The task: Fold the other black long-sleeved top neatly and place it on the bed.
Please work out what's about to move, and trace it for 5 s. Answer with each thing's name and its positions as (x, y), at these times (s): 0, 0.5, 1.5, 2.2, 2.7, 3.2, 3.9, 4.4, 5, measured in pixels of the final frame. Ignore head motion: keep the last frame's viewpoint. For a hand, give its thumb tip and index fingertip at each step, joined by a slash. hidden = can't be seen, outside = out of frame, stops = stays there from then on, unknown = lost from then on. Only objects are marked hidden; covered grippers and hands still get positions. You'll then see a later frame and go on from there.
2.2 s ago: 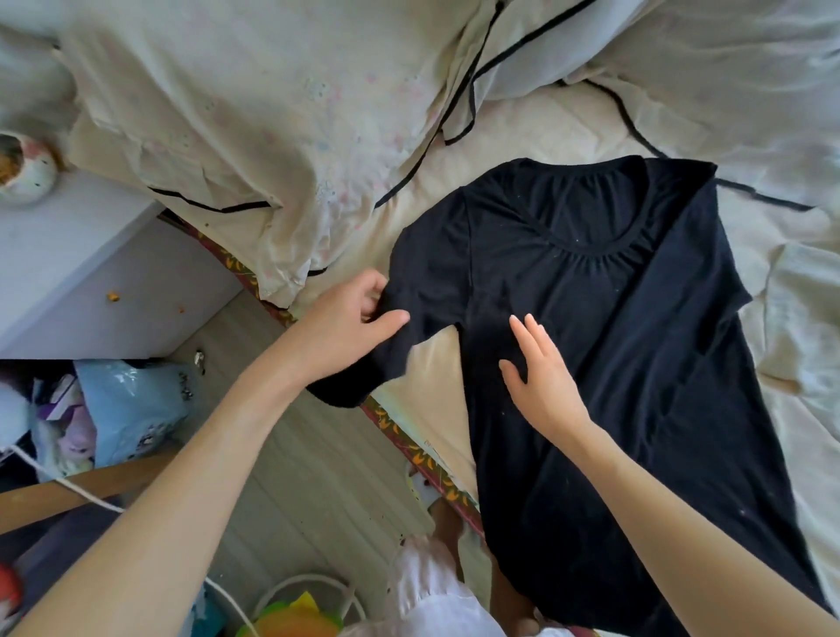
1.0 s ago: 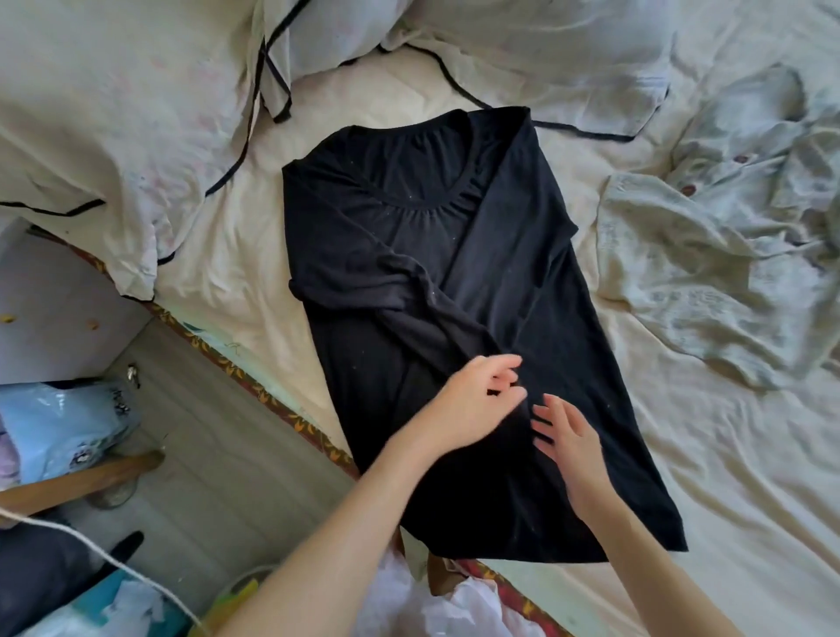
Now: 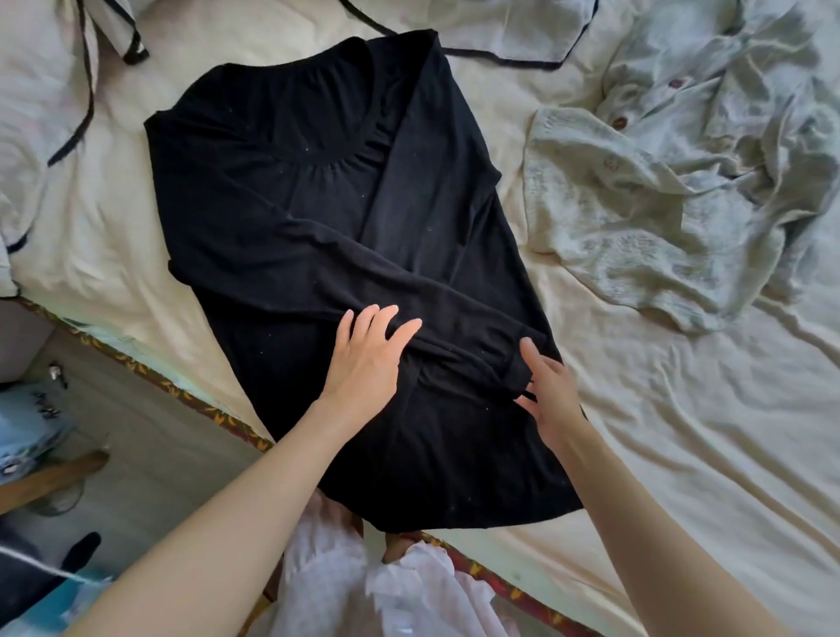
black long-sleeved top: (367, 282) (375, 284) (310, 271) (349, 290) (378, 319) (389, 338) (344, 251) (348, 229) (349, 222)
left hand: (388, 351)/(412, 308) (411, 410)/(423, 394) (202, 266)/(204, 272) (253, 356)/(247, 368) (315, 504)/(314, 520) (339, 545)/(340, 531) (147, 302)/(157, 292) (202, 278)/(200, 284) (172, 196)/(172, 190)
right hand: (520, 341)/(520, 356) (564, 374)/(563, 384) (163, 135)/(197, 141) (358, 277)/(362, 243) (551, 411)/(561, 380) (566, 438)/(569, 441) (527, 194)/(519, 193) (489, 186)/(493, 197) (475, 142)/(470, 126)

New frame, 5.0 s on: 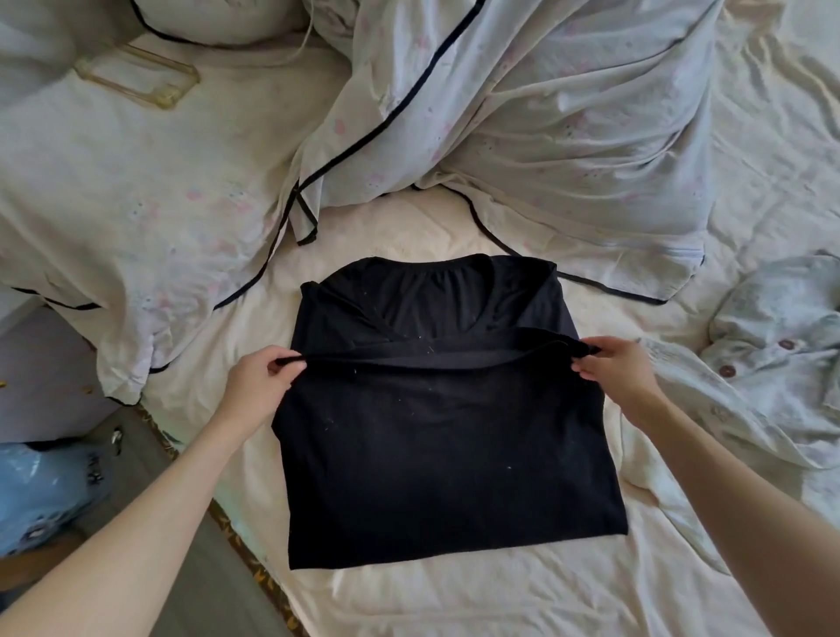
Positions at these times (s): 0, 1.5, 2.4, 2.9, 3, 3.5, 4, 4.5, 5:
black long-sleeved top: (446, 414) (439, 412) (557, 606) (559, 598) (556, 592) outside (462, 596) (459, 623) outside
left hand: (301, 363)/(301, 354) (270, 488)/(267, 481) outside outside outside outside (341, 631)/(349, 599) outside/(309, 628) outside
right hand: (579, 363)/(575, 345) (629, 479)/(628, 509) outside outside outside outside (575, 512)/(579, 493) (577, 553)/(579, 562) outside

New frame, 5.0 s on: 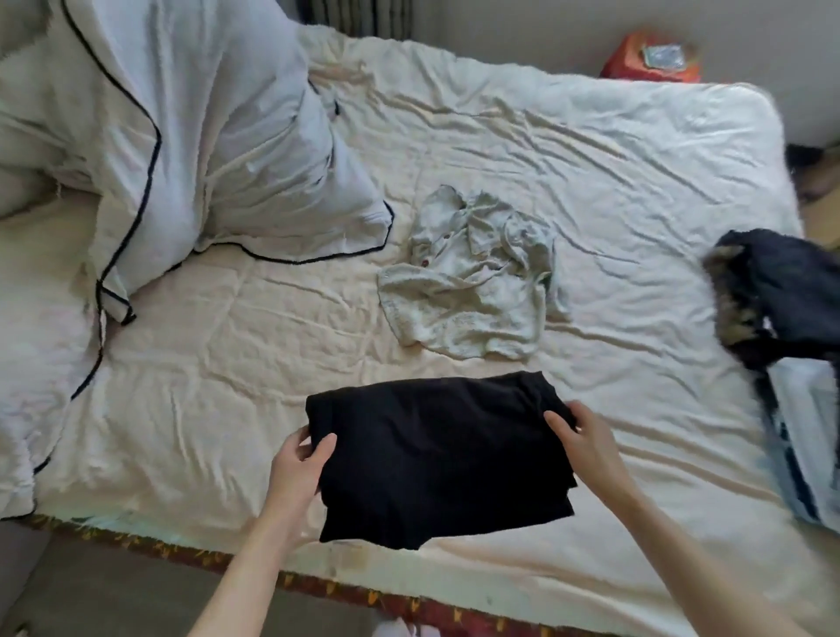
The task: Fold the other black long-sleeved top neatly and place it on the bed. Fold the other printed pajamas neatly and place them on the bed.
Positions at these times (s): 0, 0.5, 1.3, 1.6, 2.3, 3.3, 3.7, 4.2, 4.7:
black long-sleeved top: (442, 457) (624, 403) (811, 303) (784, 294) stops
pale printed button-up pajama shirt: (472, 276) (472, 276) (472, 276) (472, 276) (472, 276) (507, 339) (486, 355) (521, 358) (508, 370)
left hand: (332, 432)/(322, 421) (612, 308)/(602, 291) outside (822, 335)/(819, 321) (668, 344)/(659, 321) (561, 466)/(553, 461) (506, 349)/(492, 314) (532, 364)/(540, 341) (527, 382)/(527, 378)
right hand: (546, 410)/(546, 420) (831, 439)/(813, 443) outside outside (739, 358)/(742, 332) (581, 349)/(587, 352) (564, 317)/(565, 325) (632, 420)/(638, 430) (571, 348)/(564, 345)

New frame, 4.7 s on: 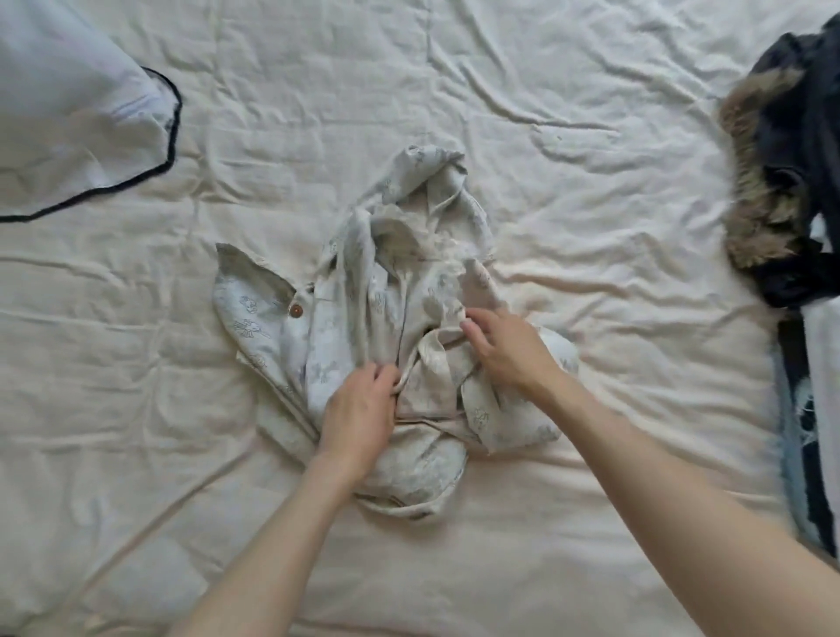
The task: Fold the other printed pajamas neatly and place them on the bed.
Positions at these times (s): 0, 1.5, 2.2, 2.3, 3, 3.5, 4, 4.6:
pale printed button-up pajama shirt: (394, 341) (392, 343) outside outside outside outside outside outside
left hand: (390, 384)/(395, 373) (42, 264)/(2, 180) unknown
right hand: (464, 316)/(462, 304) (688, 187)/(653, 164) unknown

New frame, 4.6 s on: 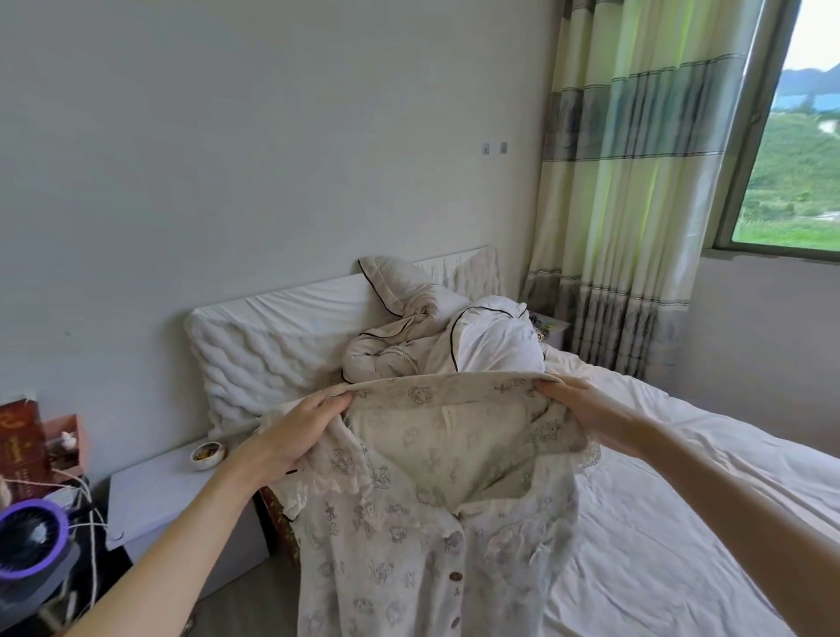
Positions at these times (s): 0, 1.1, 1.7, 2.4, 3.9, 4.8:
pale printed button-up pajama shirt: (440, 525) (439, 512) (423, 505) (382, 494) (421, 561) (425, 607)
left hand: (352, 391)/(372, 392) (338, 368)/(343, 361) (337, 349)/(338, 342) (321, 337)/(325, 330) (354, 428)/(342, 439) (351, 468)/(336, 481)
right hand: (529, 380)/(511, 385) (550, 411)/(519, 401) (507, 417)/(547, 433) (506, 434)/(516, 440) (533, 418)/(539, 429) (505, 457)/(514, 470)

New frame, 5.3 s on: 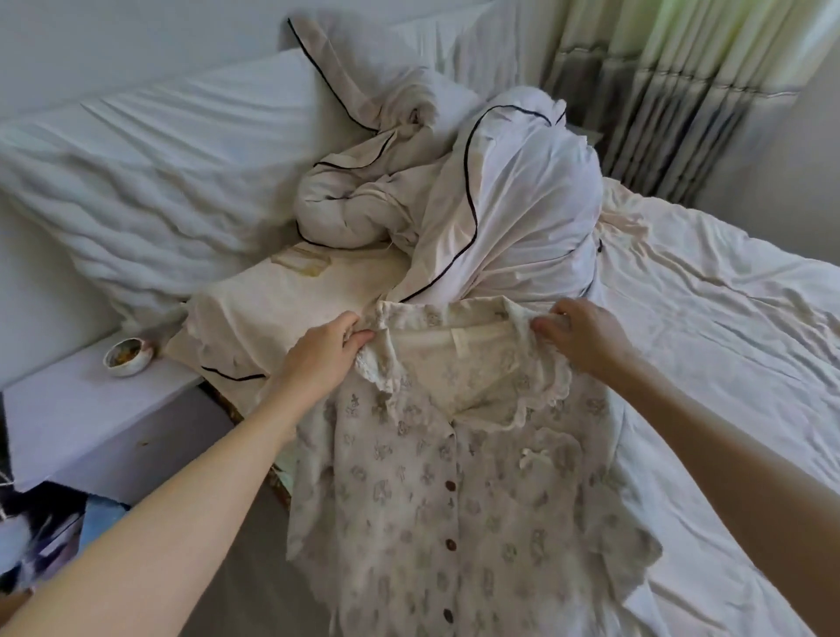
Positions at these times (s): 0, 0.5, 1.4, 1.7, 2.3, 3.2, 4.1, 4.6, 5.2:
pale printed button-up pajama shirt: (459, 486) (448, 442) (449, 468) (451, 484) (449, 484) (451, 483) (451, 483) (499, 466) (466, 482)
left hand: (370, 328)/(349, 344) (402, 334)/(393, 342) (336, 429)/(334, 439) (302, 417)/(293, 413) (363, 568)/(350, 587) (342, 620)/(332, 607) (465, 573)/(467, 536) (476, 489)/(476, 498) (416, 468)/(419, 470)
right hand: (535, 314)/(553, 326) (498, 339)/(505, 346) (459, 474)/(468, 448) (472, 507)/(481, 480) (569, 593)/(572, 624) outside (759, 542)/(738, 538) (601, 451)/(598, 453) (565, 467)/(551, 481)

